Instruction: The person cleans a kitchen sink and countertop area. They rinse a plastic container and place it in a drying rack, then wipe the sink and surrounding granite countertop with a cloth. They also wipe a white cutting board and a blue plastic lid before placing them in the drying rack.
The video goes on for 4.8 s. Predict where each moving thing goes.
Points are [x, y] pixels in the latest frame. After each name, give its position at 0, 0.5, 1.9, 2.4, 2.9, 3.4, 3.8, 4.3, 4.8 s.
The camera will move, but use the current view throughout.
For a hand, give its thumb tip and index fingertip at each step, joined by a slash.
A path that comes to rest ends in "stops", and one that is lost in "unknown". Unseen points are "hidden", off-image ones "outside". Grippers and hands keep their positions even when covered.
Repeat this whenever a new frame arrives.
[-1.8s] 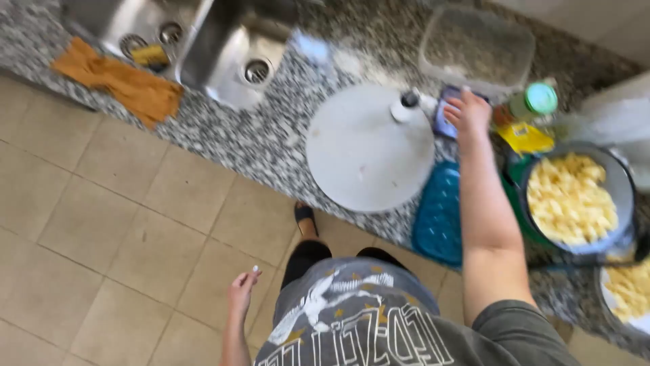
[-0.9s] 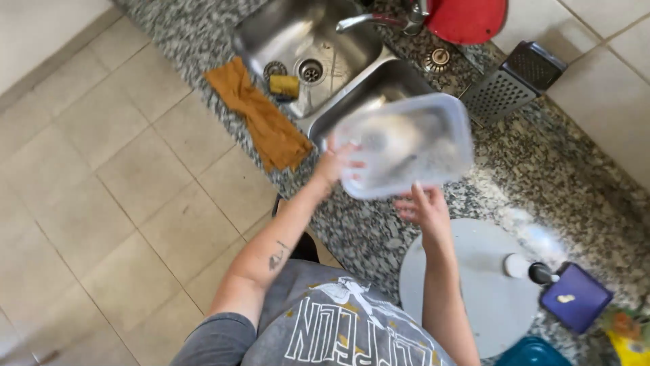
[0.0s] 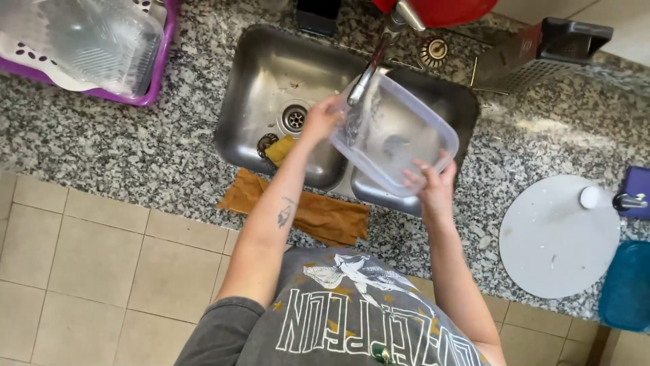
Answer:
clear plastic container: [394, 134] [295, 99] [279, 148] [274, 88] [113, 22] [84, 4] outside outside outside
clear ribbed plastic tray: [100, 43] [100, 43] [100, 43] [100, 43] [52, 10] outside outside outside [47, 17]
left hand: [344, 117]/[342, 99] [242, 100]/[233, 79] [233, 153]/[213, 151] [168, 100]/[133, 48] outside outside outside outside outside
right hand: [424, 164]/[446, 151] [336, 102]/[336, 98] [309, 202]/[286, 200] [273, 113]/[268, 115] [81, 18]/[123, 7] outside [40, 48]/outside [63, 47]/[6, 4] [87, 58]/[24, 13]

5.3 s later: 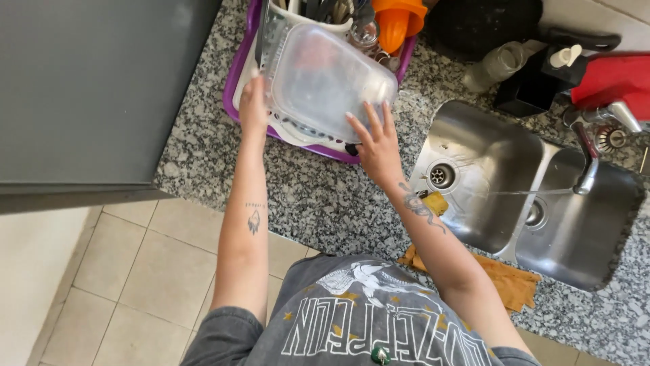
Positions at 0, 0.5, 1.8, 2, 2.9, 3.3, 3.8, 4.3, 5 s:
metal box grater: hidden hidden hidden hidden outside [552, 241] [449, 177] [447, 51] [438, 60]
black frying pan: [482, 25] [482, 25] [482, 25] [482, 25] [482, 25] [482, 25] [482, 25] [489, 5] outside
clear ribbed plastic tray: [279, 81] [276, 80] hidden hidden hidden hidden hidden [268, 50] [268, 50]
left hand: [263, 67]/[268, 75] [257, 87]/[253, 87] [484, 205]/[487, 202] [519, 200]/[520, 196] [548, 232]/[540, 231] [563, 284]/[576, 225] [476, 200]/[462, 145] [463, 80]/[454, 11] outside
right hand: [362, 144]/[348, 117] [333, 132]/[329, 96] [513, 290]/[512, 282] [593, 284]/[599, 278] outside [597, 288]/[628, 228] [510, 224]/[521, 145] [578, 34]/[580, 16] outside

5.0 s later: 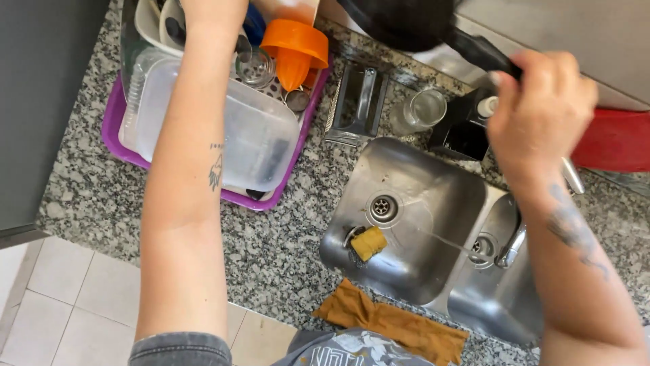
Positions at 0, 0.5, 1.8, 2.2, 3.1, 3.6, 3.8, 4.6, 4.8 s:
orange cloth: [391, 323] [391, 323] [391, 323] [391, 323] [388, 321] [428, 295] [417, 232] [444, 253] [447, 257]
black frying pan: [401, 18] [363, 28] hidden hidden hidden hidden [416, 93] stops
left hand: [256, 33]/[268, 6] [267, 27]/[263, 7] [358, 219]/[352, 214] [399, 204]/[400, 198] [459, 253]/[455, 248] [459, 300]/[452, 295] [436, 255]/[440, 231] [488, 270]/[487, 252] [476, 259]/[477, 254]
right hand: [500, 70]/[518, 62] [392, 27]/[395, 31] outside outside outside/[436, 358] [502, 312]/[498, 300] [471, 239]/[473, 234] [495, 254]/[503, 247] [494, 279]/[512, 263]

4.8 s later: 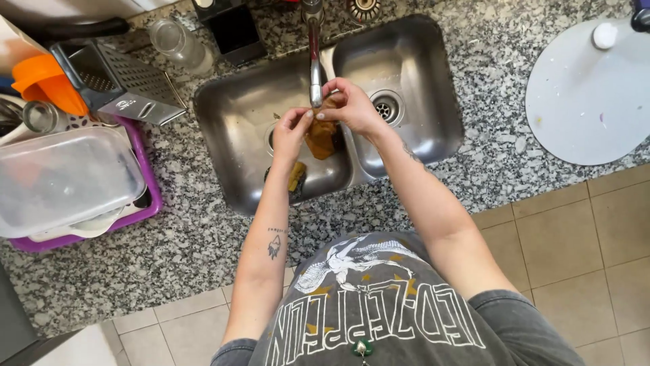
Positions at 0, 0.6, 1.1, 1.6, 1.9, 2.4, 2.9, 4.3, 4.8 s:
orange cloth: [323, 132] [300, 123] [313, 135] [320, 117] [294, 137] [314, 129] [314, 117] [299, 133] [299, 133]
left hand: [312, 113]/[311, 109] [256, 115]/[264, 116] [325, 133]/[317, 119] [288, 134]/[300, 116] [278, 132]/[279, 113] [320, 136]/[318, 119] [273, 114]/[274, 113] [95, 189]/[95, 174] outside
right hand: [319, 116]/[320, 92] [329, 111]/[331, 104] [317, 113]/[319, 109] [367, 75]/[364, 76] [318, 125]/[322, 112] [323, 140]/[321, 94] [343, 102]/[341, 93] unknown

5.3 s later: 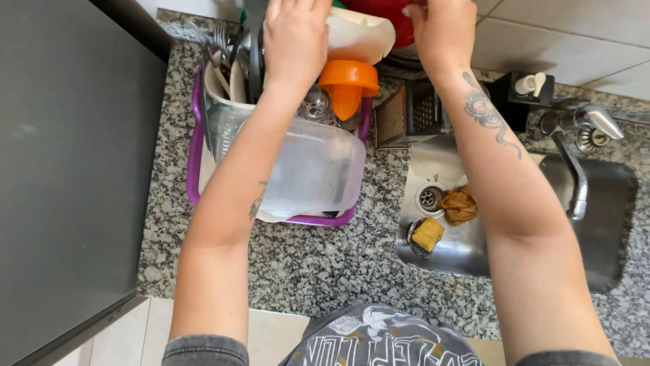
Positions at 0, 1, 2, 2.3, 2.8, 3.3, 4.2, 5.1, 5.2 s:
orange cloth: [458, 204] [458, 204] [467, 205] [453, 162] [499, 206] [512, 210] [525, 216] [508, 204] [507, 197]
red plastic plate: [381, 18] [362, 24] stops
white cutting board: [355, 36] [358, 31] hidden hidden hidden hidden [400, 64] stops
left hand: [319, 21]/outside [324, 26]/[336, 3] [462, 280]/[469, 271] [480, 306]/[484, 296] [534, 220]/[511, 207] [519, 195]/[514, 201] [527, 201]/[529, 201] [521, 195]/[497, 188] [511, 190]/[511, 190]
right hand: [409, 11]/[412, 2] [430, 66]/[422, 54] [468, 213]/[470, 200] [439, 178]/[440, 160] [504, 205]/[506, 191] [519, 187]/[527, 200] [556, 189]/[547, 205] [541, 203]/[538, 197] [529, 200]/[527, 194]

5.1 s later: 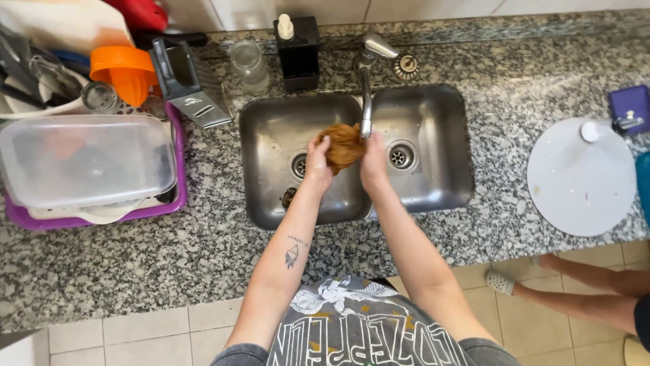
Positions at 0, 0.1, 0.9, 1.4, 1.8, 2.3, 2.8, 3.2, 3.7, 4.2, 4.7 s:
orange cloth: [342, 145] [336, 138] [383, 171] [406, 169] [376, 162] [339, 149] [311, 156] [313, 149] [311, 159] [416, 203] [439, 204]
yellow sponge: [310, 199] [310, 199] [310, 199] [310, 199] [310, 199] [310, 199] [310, 199] [310, 199] [310, 199] [319, 190] [338, 193]
left hand: [334, 131]/[328, 133] [324, 129]/[338, 131] [361, 145]/[352, 142] [404, 175]/[402, 157] [370, 161]/[374, 139] [320, 186]/[326, 169] [306, 159]/[306, 160] [319, 165]/[312, 164] [326, 175]/[320, 173] [327, 211]/[321, 190] [349, 201]/[342, 191]
right hand: [363, 134]/[364, 131] [344, 134]/[351, 130] [422, 161]/[434, 150] [428, 156]/[428, 146] [369, 183]/[387, 142] [319, 156]/[314, 160] [311, 169]/[308, 147] [303, 125]/[311, 135] [301, 139]/[311, 145] [419, 208]/[426, 198] [438, 202]/[450, 202]

